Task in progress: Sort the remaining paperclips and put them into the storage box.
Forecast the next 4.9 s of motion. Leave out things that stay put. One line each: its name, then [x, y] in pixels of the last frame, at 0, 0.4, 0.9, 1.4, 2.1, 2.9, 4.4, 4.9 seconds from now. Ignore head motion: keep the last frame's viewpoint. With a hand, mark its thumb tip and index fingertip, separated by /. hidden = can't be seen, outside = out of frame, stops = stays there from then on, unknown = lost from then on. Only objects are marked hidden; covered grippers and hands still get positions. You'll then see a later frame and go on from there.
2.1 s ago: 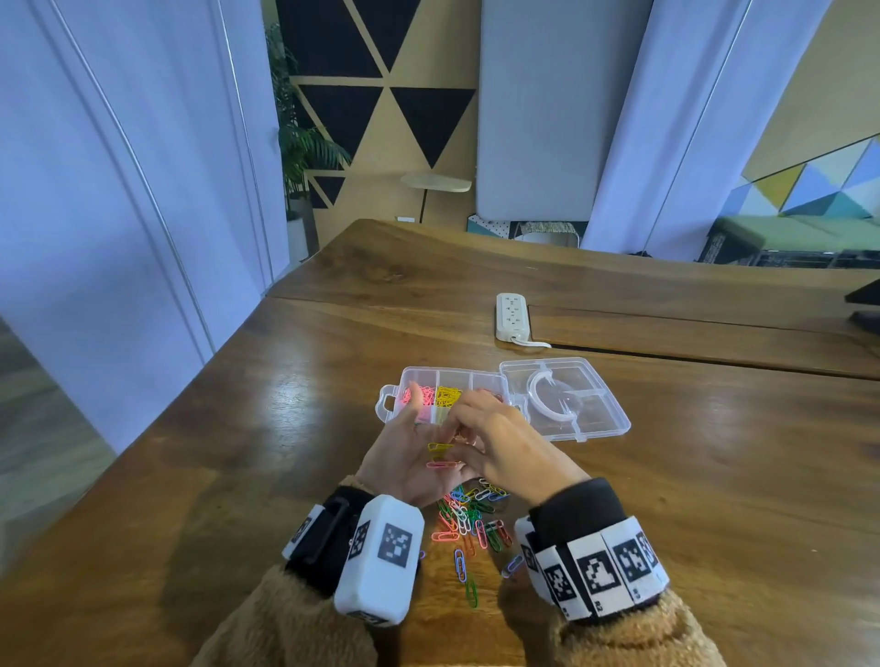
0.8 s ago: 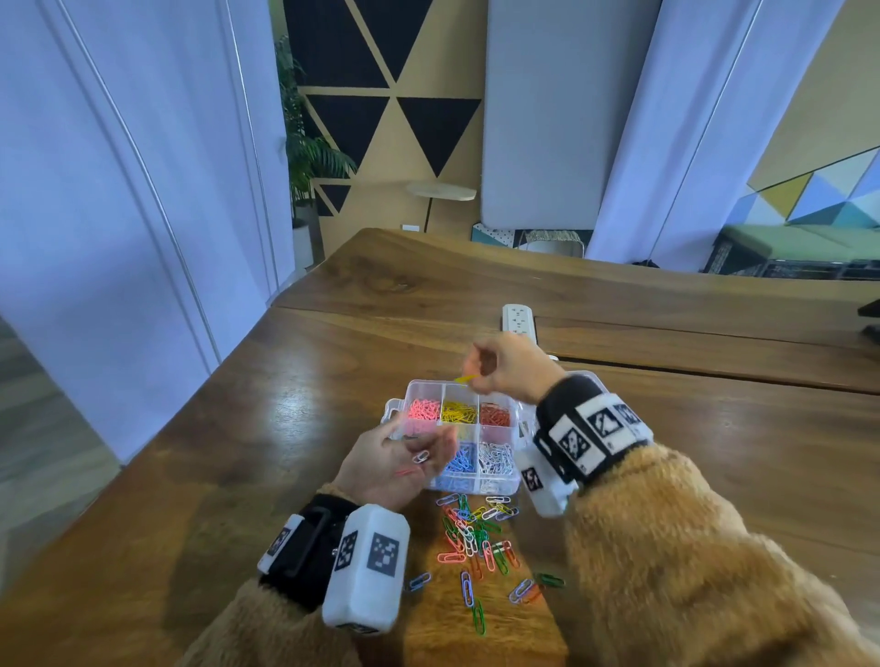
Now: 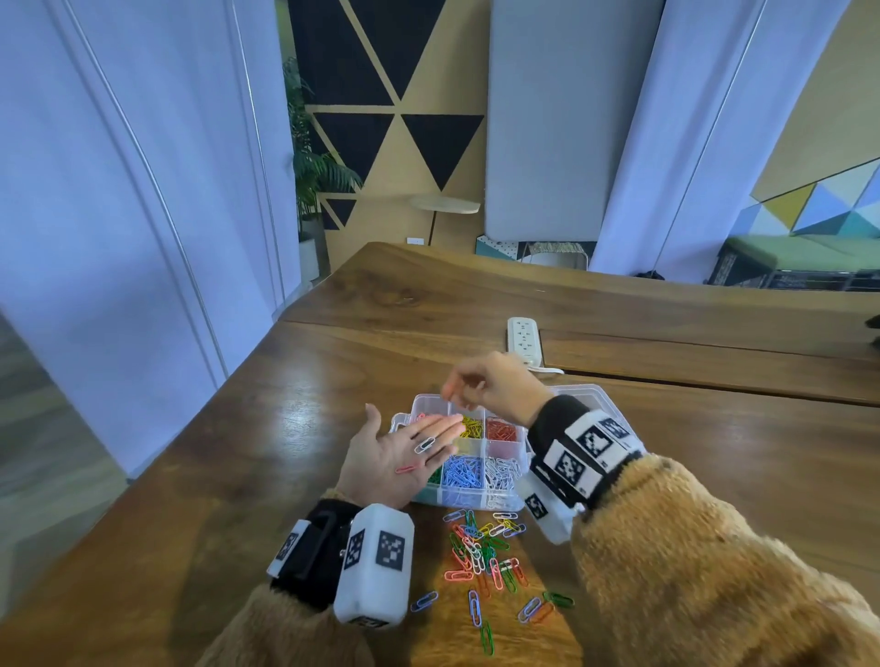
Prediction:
white paperclip: [424, 444] [447, 435] hidden hidden hidden hidden hidden hidden
left hand: [373, 400]/[448, 419] [414, 388]/[476, 420] [410, 394]/[405, 410] [405, 410]/[435, 412] [381, 618]/[364, 517] [406, 580]/[394, 495] [472, 436]/[490, 429] [461, 413]/[488, 414]
right hand: [463, 389]/[447, 400] [455, 432]/[459, 428] [517, 447]/[501, 452] [516, 515]/[494, 518] [549, 603]/[498, 504] [575, 575]/[564, 558] [499, 431]/[499, 425] [476, 424]/[467, 416]

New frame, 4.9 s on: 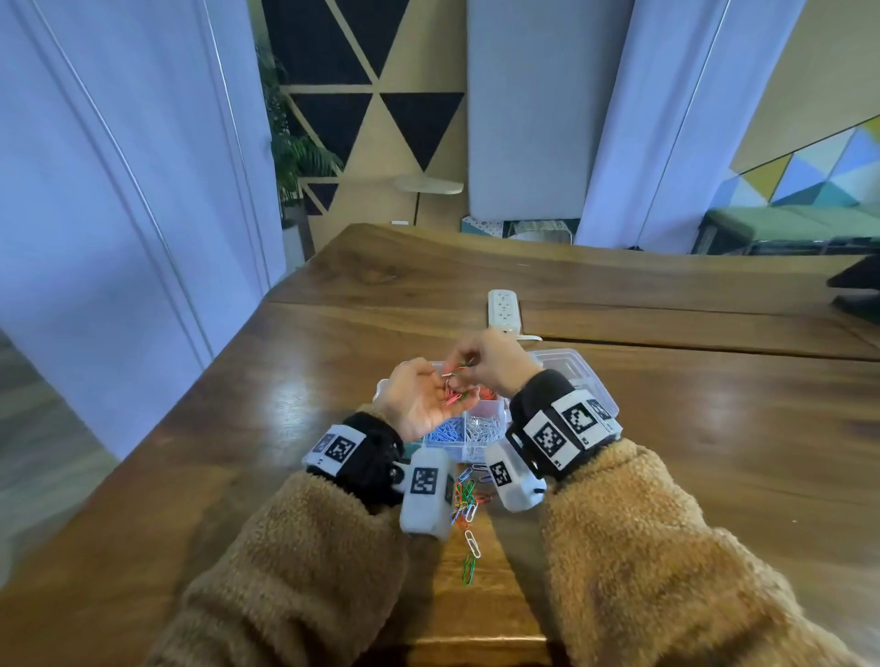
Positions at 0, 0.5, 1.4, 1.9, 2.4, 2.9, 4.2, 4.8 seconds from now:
left hand: [440, 374]/[464, 373] [446, 364]/[470, 362] [442, 356]/[486, 380] [442, 364]/[487, 374] [448, 365]/[487, 382] [437, 364]/[486, 381] [425, 354]/[473, 376] [427, 351]/[477, 381]
right hand: [454, 384]/[446, 376] [467, 363]/[443, 366] [479, 393]/[469, 386] [469, 389]/[466, 391] [478, 376]/[469, 377] [460, 393]/[451, 389] [449, 383]/[444, 380] [468, 366]/[456, 364]

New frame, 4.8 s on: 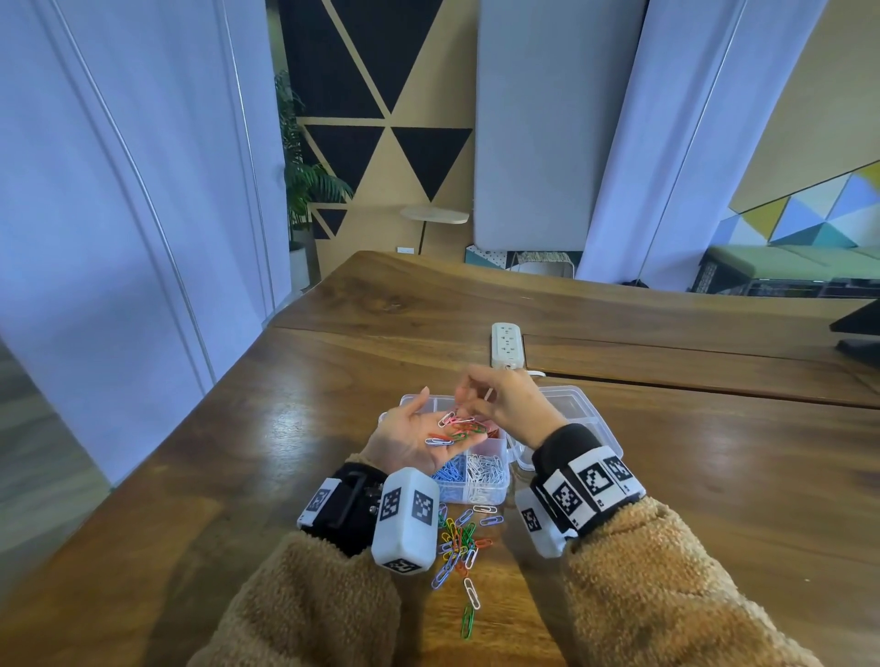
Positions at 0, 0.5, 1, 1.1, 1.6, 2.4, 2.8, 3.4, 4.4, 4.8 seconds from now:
bunch of mixed-color paperclips: [452, 430] [444, 436] [446, 431] [446, 430] [431, 432] [410, 427] [415, 421] [436, 427] [425, 421] [426, 430]
small bunch of pink paperclips: hidden hidden hidden hidden hidden hidden hidden hidden [454, 398] [425, 420]
left hand: [431, 387]/[481, 419] [425, 382]/[479, 408] [418, 374]/[479, 399] [417, 376]/[476, 398] [408, 385]/[460, 401] [371, 386]/[436, 414] [369, 383]/[435, 407] [401, 377]/[473, 412] [404, 368]/[465, 408] [405, 372]/[463, 400]
right hand: [472, 404]/[461, 402] [453, 419]/[448, 419] [446, 417]/[437, 416] [446, 418]/[435, 418] [428, 427]/[426, 429] [490, 400]/[484, 402] [503, 384]/[481, 390] [447, 422]/[446, 409] [457, 403]/[459, 399] [425, 423]/[430, 419]

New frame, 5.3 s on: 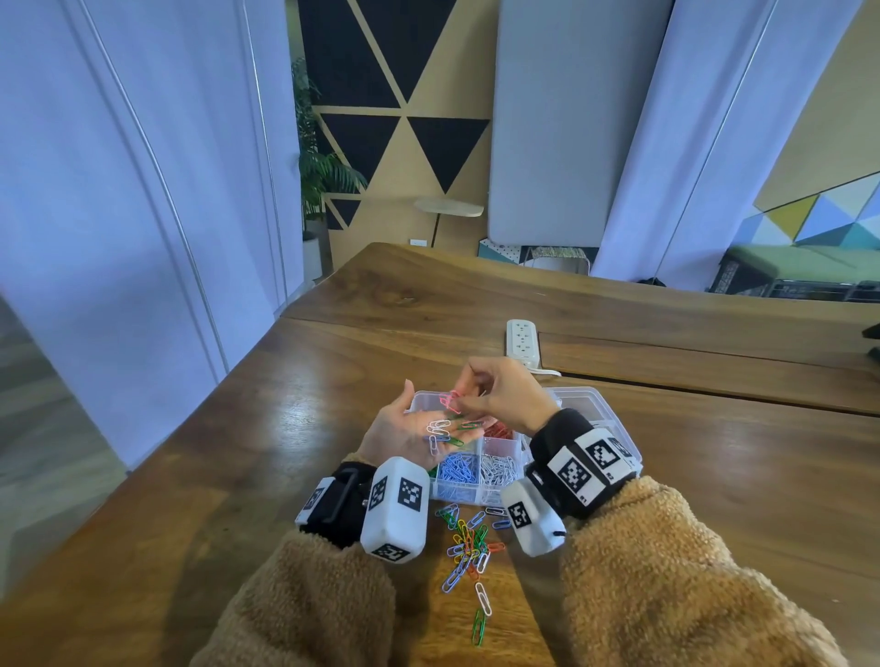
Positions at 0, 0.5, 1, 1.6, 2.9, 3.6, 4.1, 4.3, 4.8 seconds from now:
bunch of mixed-color paperclips: [444, 432] [377, 416] [386, 414] [387, 416] [389, 420] [380, 430] [381, 425] [395, 426] [403, 427]
small bunch of pink paperclips: [450, 402] [472, 405] [449, 393] [421, 378] hidden hidden hidden hidden hidden
small bunch of white paperclips: hidden hidden hidden hidden hidden [383, 421] [384, 414] [395, 417] [400, 408]
left hand: [416, 376]/[482, 414] [350, 375]/[410, 389] [356, 381]/[415, 395] [354, 381]/[419, 401] [399, 414]/[424, 400] [375, 394]/[415, 413] [352, 375]/[421, 394] [366, 379]/[429, 415] [374, 379]/[426, 396]
right hand: [455, 407]/[462, 400] [480, 407]/[479, 405] [452, 380]/[436, 388] [436, 372]/[428, 377] [407, 417]/[406, 403] [416, 413]/[418, 409] [402, 394]/[395, 397] [399, 415]/[397, 408] [412, 404]/[410, 401]

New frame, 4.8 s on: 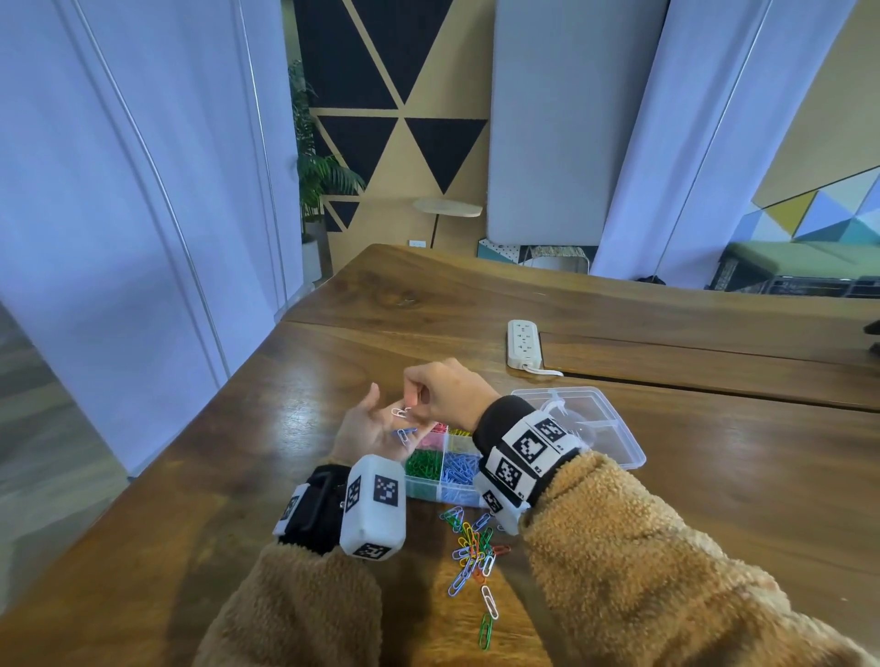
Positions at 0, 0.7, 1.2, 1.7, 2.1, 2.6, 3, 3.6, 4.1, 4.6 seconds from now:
bunch of mixed-color paperclips: [406, 430] [404, 428] [421, 426] [440, 425] [456, 423] hidden hidden hidden hidden hidden
small bunch of white paperclips: [403, 411] [422, 413] [437, 415] hidden hidden hidden hidden hidden hidden hidden
bunch of mixed-color paperclips: [474, 542] [474, 542] [474, 542] [474, 542] [474, 542] [474, 542] [469, 552] [470, 567] [472, 553] [471, 480]
left hand: [376, 382]/[429, 398] [375, 389]/[420, 383] [369, 406]/[390, 397] [419, 432]/[454, 408] [450, 433]/[481, 421] [451, 447]/[472, 438] [442, 583]/[438, 516] [455, 633]/[453, 524] [465, 559]/[461, 544] [460, 486]/[472, 483]
right hand: [415, 407]/[413, 404] [412, 431]/[414, 431] [447, 424]/[455, 415] [511, 460]/[502, 456] [531, 461]/[512, 466] [524, 536]/[495, 519] [503, 536]/[466, 513] [507, 640]/[476, 527] [482, 552]/[474, 537] [473, 483]/[481, 471]

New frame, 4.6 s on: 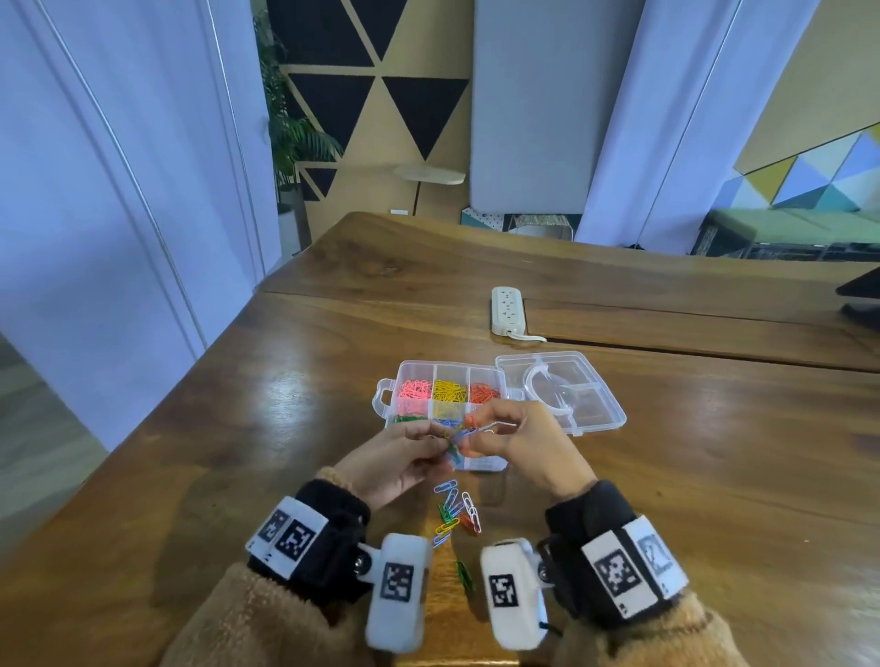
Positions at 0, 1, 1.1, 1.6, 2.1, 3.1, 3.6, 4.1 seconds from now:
bunch of mixed-color paperclips: [455, 443] [447, 430] [445, 427] [448, 428] [430, 436] [443, 422] [440, 425] [396, 416]
white paperclip: hidden [464, 425] [464, 424] [470, 423] [501, 390] hidden hidden hidden
yellow paperclip: hidden hidden hidden hidden hidden [439, 420] [444, 406] [455, 366]
green paperclip: hidden hidden hidden hidden [436, 436] [455, 411] [460, 429] [405, 406]
left hand: [444, 449]/[456, 446] [460, 407]/[493, 405] [452, 394]/[487, 393] [457, 388]/[491, 408] [463, 427]/[482, 407] [425, 375]/[473, 404] [433, 364]/[460, 385] [387, 378]/[428, 387]
right hand: [458, 446]/[465, 434] [494, 408]/[458, 407] [485, 409]/[462, 407] [477, 424]/[466, 419] [503, 385]/[501, 388] [466, 389]/[458, 388] [448, 410]/[449, 405] [467, 367]/[464, 361]

